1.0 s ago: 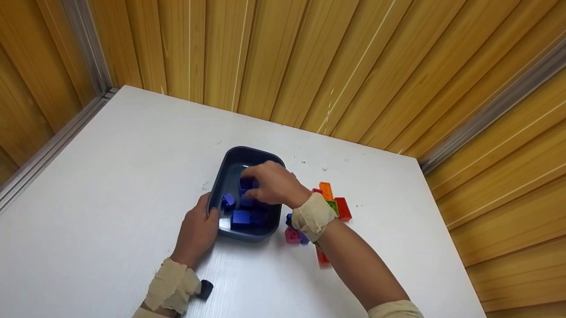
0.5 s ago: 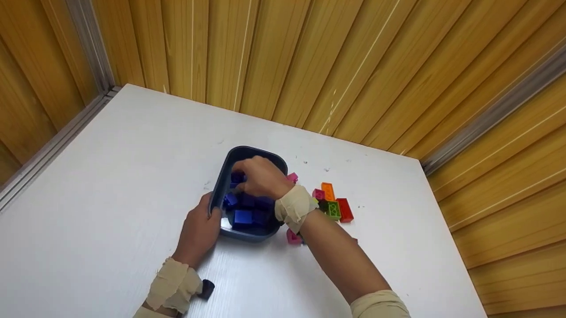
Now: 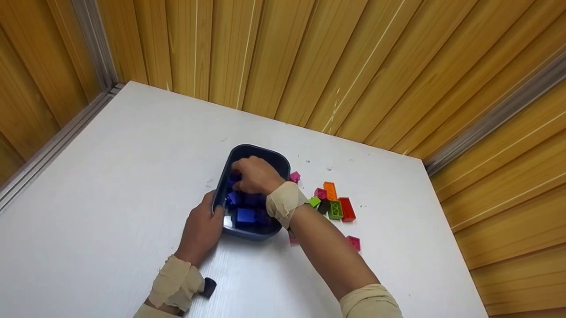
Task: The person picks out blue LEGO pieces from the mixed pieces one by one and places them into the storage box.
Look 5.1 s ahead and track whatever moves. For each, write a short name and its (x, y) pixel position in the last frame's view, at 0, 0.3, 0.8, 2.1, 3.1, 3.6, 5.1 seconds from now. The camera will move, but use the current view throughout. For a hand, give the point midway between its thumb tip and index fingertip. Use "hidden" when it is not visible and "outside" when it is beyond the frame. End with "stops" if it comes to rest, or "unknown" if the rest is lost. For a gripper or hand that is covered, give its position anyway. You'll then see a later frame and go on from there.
blue LEGO brick: hidden hidden hidden (298, 222) (311, 195) (308, 191) (256, 160)
right hand: (237, 185) (240, 189) (237, 181) (299, 225) (310, 201) (305, 198) (259, 164)

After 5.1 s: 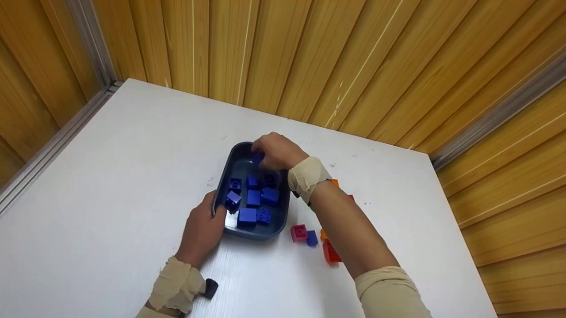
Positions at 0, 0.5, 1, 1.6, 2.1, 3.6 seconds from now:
blue LEGO brick: (257, 156) (247, 163) (245, 169) stops
small narrow blue LEGO brick: (311, 238) (311, 238) (311, 238) (311, 238) (311, 238) (322, 211)
right hand: (261, 161) (251, 167) (250, 169) (264, 158) (306, 201) (323, 219)

